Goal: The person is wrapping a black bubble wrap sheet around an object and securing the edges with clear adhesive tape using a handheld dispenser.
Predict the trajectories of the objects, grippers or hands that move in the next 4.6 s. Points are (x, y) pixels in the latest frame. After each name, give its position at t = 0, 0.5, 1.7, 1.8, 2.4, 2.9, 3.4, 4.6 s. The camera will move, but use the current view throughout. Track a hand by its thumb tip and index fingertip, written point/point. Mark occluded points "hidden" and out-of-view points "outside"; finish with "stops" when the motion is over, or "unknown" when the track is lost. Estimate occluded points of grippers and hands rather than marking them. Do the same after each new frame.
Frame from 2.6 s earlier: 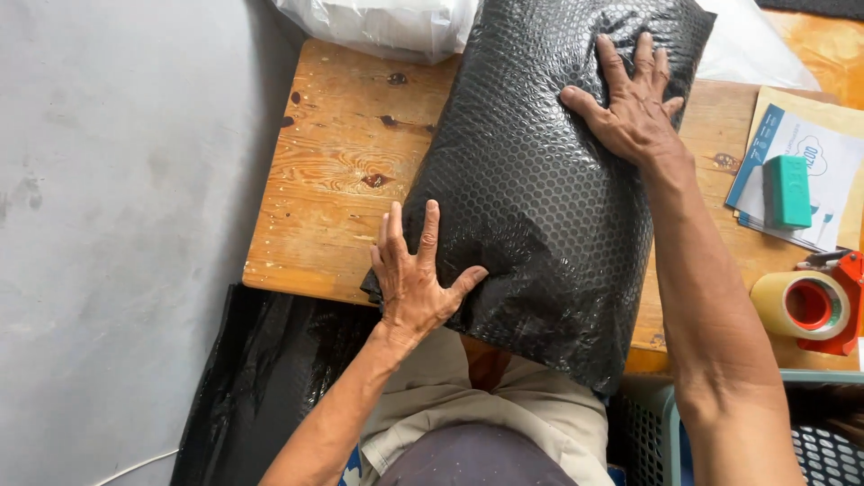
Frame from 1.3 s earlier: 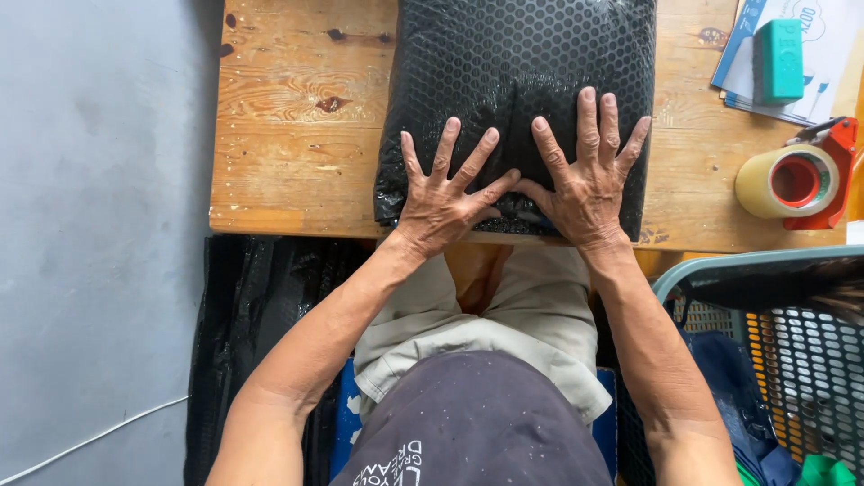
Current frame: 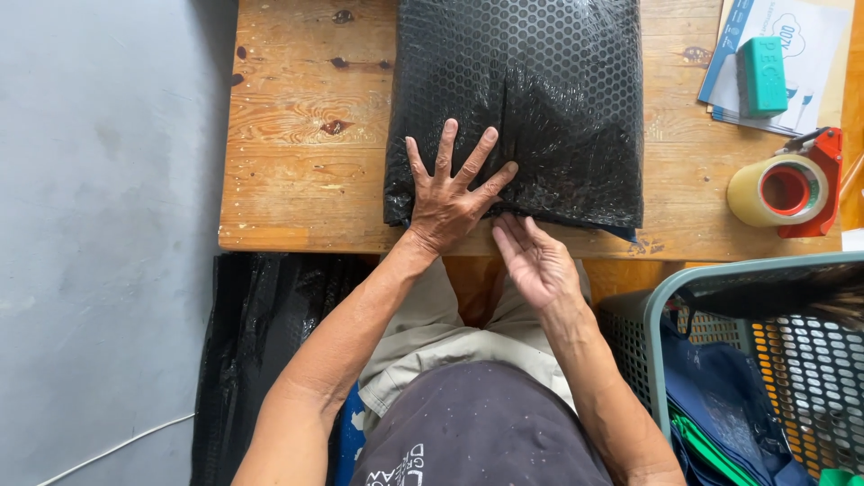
red tape dispenser with clear tape roll: (791, 188) (791, 188) (791, 188) (791, 188) (791, 170) (632, 49) (601, 62) (600, 65)
left hand: (500, 190)/(520, 165) (505, 190)/(515, 171) (506, 207)/(517, 195) (506, 207)/(519, 196) (531, 209)/(511, 200) outside/(543, 8) (524, 18)/(555, 24) (548, 30)/(529, 5)
right hand: (528, 221)/(518, 215) (516, 217)/(516, 213) (544, 230)/(543, 222) (644, 203)/(636, 205) (809, 187)/(842, 164) (648, 35)/outside (617, 53)/(626, 14) (635, 47)/outside

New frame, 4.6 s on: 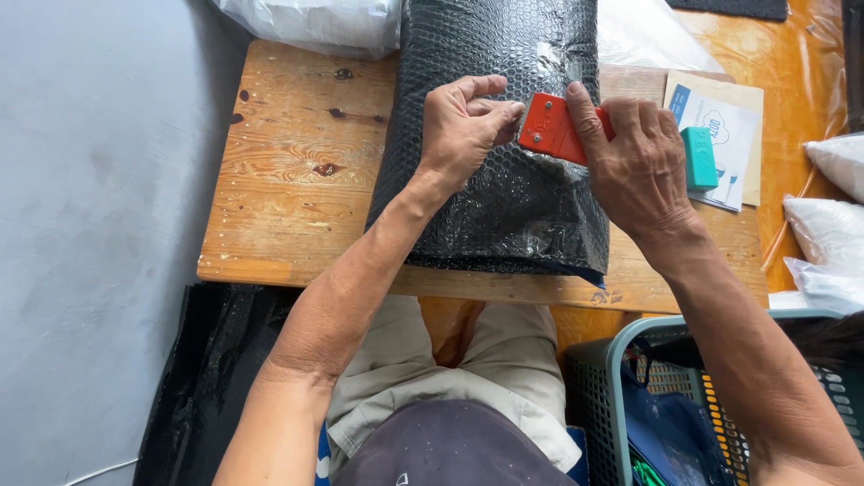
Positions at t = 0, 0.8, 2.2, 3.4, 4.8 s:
red tape dispenser with clear tape roll: (566, 135) (592, 129) (613, 139) (674, 265) (674, 268)
strip of clear tape: hidden (518, 108) hidden (539, 210) (501, 322)
left hand: (524, 104)/(508, 83) (502, 83)/(486, 68) (571, 108)/(570, 60) (513, 194)/(501, 171) (469, 284)/(483, 286)
right hand: (593, 124)/(577, 84) (626, 124)/(600, 77) (634, 140)/(628, 92) (668, 263)/(717, 237) (522, 327)/(511, 325)

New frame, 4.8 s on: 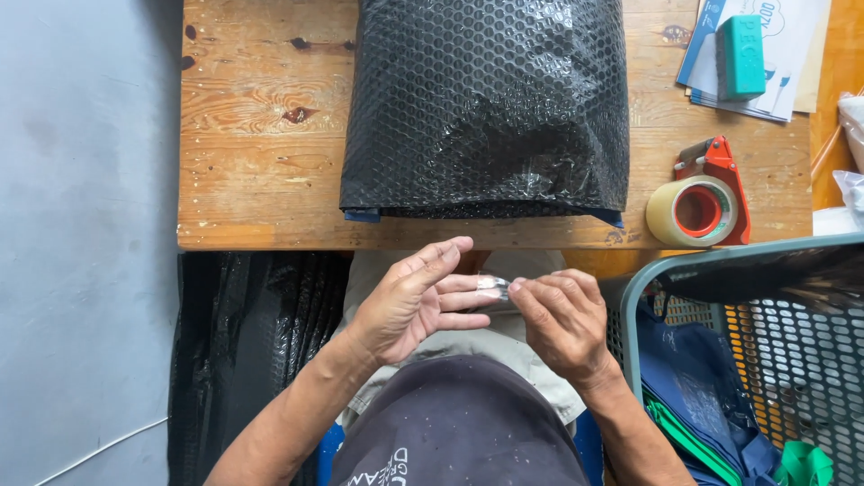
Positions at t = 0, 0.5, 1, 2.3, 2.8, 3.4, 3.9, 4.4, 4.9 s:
black bubble wrap package: (489, 74) (489, 74) (478, 76) (491, 73) (509, 60) (511, 60) (514, 63) (514, 61) (506, 55)
strip of clear tape: (495, 288) (554, 280) (511, 240) (524, 227) (489, 209) (492, 199) (489, 209) stops
left hand: (455, 249)/(476, 245) (468, 242)/(466, 215) (471, 197)/(475, 200) (476, 200)/(477, 196) (486, 171)/(485, 178) (492, 177)/(490, 183) (491, 186)/(489, 192) (490, 191)/(487, 195) (489, 197)/(494, 197)
right hand: (519, 292)/(507, 290) (561, 284)/(551, 275) (508, 240)/(499, 217) (532, 232)/(515, 215) (492, 216)/(493, 204) (496, 196)/(500, 188) (502, 191)/(503, 189) (497, 205)/(501, 194) (498, 211)/(497, 198)

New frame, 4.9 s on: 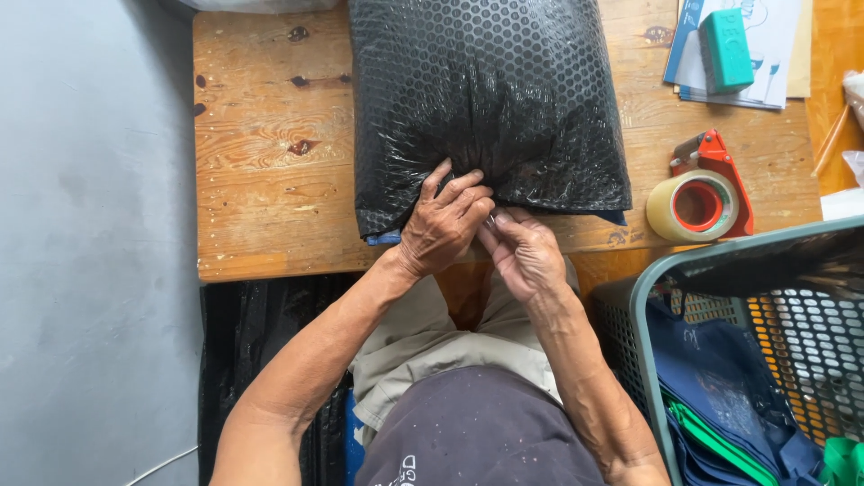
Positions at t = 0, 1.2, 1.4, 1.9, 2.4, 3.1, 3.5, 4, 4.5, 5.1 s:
strip of clear tape: (491, 219) (495, 232) (498, 225) (498, 225) (493, 219) (488, 201) (488, 194) (482, 190) hidden hidden
left hand: (485, 207)/(490, 207) (492, 211)/(497, 205) (494, 209)/(496, 206) (491, 208)/(494, 205) (492, 208)/(492, 204) (485, 206)/(469, 201) (482, 201)/(463, 200) (476, 194)/(456, 193) (461, 175)/(449, 186) (471, 193)/(448, 181)
right hand: (498, 220)/(496, 207) (504, 230)/(510, 239) (512, 204)/(525, 201) (515, 194)/(502, 198) (500, 213)/(503, 213) (499, 204)/(504, 202) (496, 193)/(507, 198) (491, 179)/(534, 153) (473, 171)/(537, 122) (484, 195)/(530, 124)

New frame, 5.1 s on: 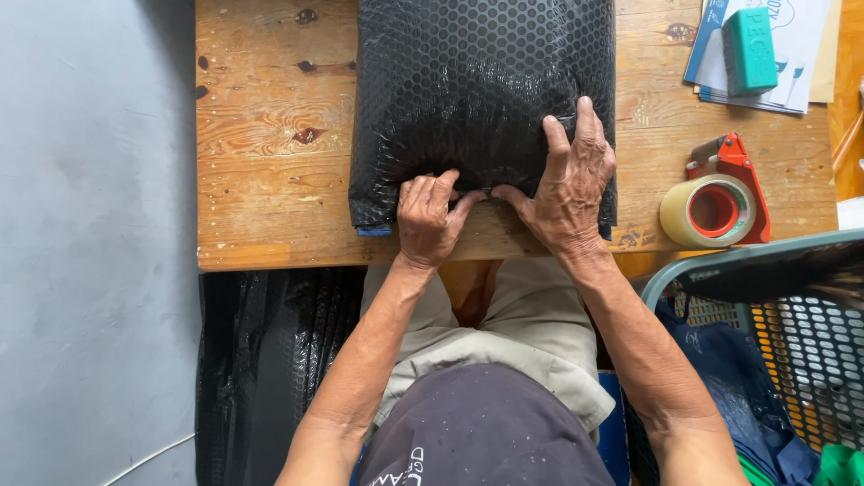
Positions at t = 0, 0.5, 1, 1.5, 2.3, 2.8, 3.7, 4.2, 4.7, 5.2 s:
left hand: (480, 190)/(458, 177) (480, 234)/(464, 216) (491, 181)/(483, 175) (481, 176)/(471, 172) (494, 188)/(482, 182) (491, 197)/(487, 196) (468, 195)/(485, 203) (472, 198)/(468, 193) (470, 202)/(466, 200) (472, 192)/(462, 198)
right hand: (493, 192)/(546, 121) (486, 186)/(559, 111) (492, 186)/(541, 92) (492, 202)/(546, 95) (483, 14)/outside (460, 74)/outside (472, 201)/(514, 90) (499, 213)/(516, 99) (478, 222)/(516, 101) (507, 217)/(504, 109)

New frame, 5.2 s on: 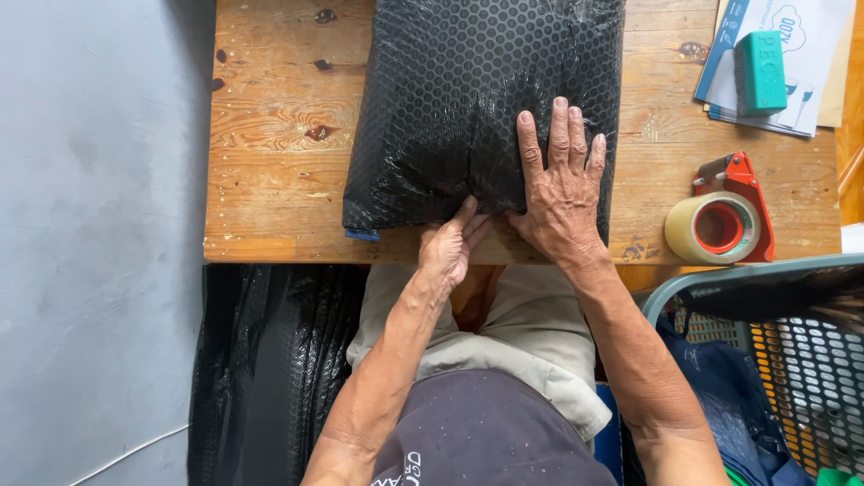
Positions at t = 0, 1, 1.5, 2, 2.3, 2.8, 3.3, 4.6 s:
black bubble wrap package: (491, 81) (495, 84) (512, 87) (518, 88) (523, 87) (518, 87) (523, 96) (523, 96)
left hand: (483, 195)/(472, 200) (481, 201)/(465, 210) (504, 211)/(493, 218) (500, 210)/(487, 220) (502, 205)/(486, 213) (490, 216)/(488, 202) (509, 205)/(493, 166) (541, 255)/(560, 187)
right hand: (516, 221)/(521, 114) (494, 196)/(490, 229) (506, 206)/(505, 228) (501, 203)/(496, 225) (503, 188)/(496, 201) (537, 248)/(541, 234) (682, 224)/(682, 222) (585, 271)/(602, 218)

